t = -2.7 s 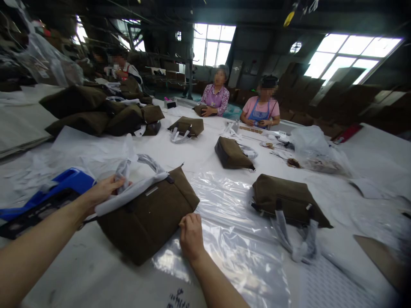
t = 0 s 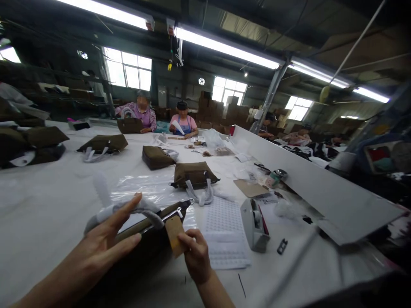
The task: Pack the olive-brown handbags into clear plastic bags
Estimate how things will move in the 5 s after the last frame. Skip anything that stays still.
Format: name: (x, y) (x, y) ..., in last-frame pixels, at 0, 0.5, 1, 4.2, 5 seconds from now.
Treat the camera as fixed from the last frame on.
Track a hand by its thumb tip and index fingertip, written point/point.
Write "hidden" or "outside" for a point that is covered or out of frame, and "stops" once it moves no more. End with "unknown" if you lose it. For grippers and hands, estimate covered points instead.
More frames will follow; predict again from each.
olive-brown handbag: (138, 252) (118, 279) (137, 295) (138, 278) (138, 278)
clear plastic bag: (151, 195) (151, 195) (151, 195) (137, 194) (139, 193)
right hand: (188, 243)/(179, 236) (166, 221)/(170, 211) (163, 251)/(171, 239) (169, 206)/(163, 209) unknown

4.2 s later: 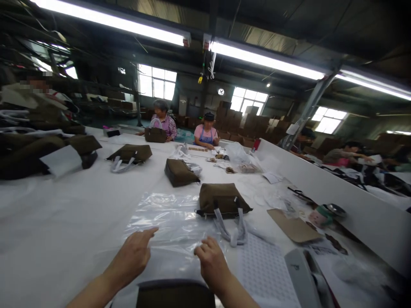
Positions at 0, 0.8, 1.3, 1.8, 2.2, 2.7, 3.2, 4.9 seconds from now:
clear plastic bag: (168, 240) (173, 233) (171, 241) (168, 248) (176, 246) (173, 243) stops
left hand: (148, 250)/(160, 231) (122, 271)/(135, 270) (140, 267)/(126, 265) (106, 243)/(96, 256) (93, 241)/(110, 236) (101, 279)/(96, 271) (122, 278)/(131, 260) unknown

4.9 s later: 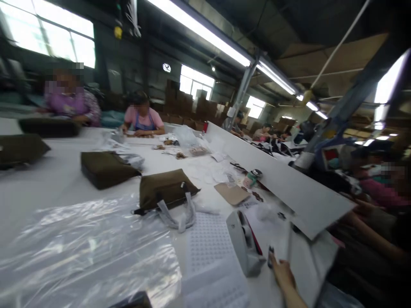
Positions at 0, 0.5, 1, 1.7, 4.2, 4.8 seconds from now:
olive-brown handbag: (132, 301) (132, 301) outside outside outside outside
clear plastic bag: (90, 257) (90, 257) (90, 257) (90, 257) hidden (39, 283)
small black thread snips: (271, 257) (198, 282) outside outside (291, 240) hidden

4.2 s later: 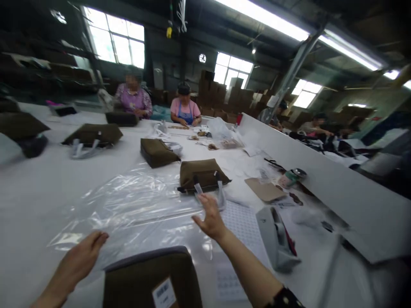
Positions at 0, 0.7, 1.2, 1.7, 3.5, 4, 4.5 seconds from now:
olive-brown handbag: (149, 281) (149, 281) (149, 281) (149, 281) (149, 281) outside outside
clear plastic bag: hidden (129, 220) (147, 213) (145, 261) outside outside outside
right hand: (197, 216)/(201, 197) (162, 191)/(159, 195) (201, 225)/(199, 219) (199, 300)/(203, 268) outside unknown

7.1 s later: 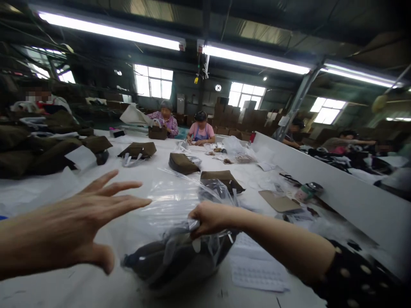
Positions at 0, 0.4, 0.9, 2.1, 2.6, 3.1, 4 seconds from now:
olive-brown handbag: (177, 255) (168, 246) (168, 246) (177, 193) (184, 244) (180, 233) (180, 233)
clear plastic bag: (175, 233) (170, 230) (163, 225) (178, 190) (182, 260) (179, 241) (179, 241)
right hand: (192, 241)/(195, 232) (221, 206)/(227, 203) (247, 182)/(251, 164) (233, 179)/(233, 184) (233, 272)/(232, 283) (261, 282)/(258, 283) (269, 271)/(266, 267)

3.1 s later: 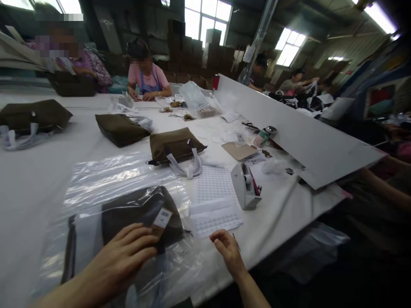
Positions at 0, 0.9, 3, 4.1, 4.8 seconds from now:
olive-brown handbag: (122, 235) (122, 235) (122, 235) (122, 235) (116, 226)
clear plastic bag: (122, 248) (122, 248) (122, 248) (122, 248) (133, 204)
right hand: (215, 241)/(213, 240) (225, 220)/(223, 218) unknown

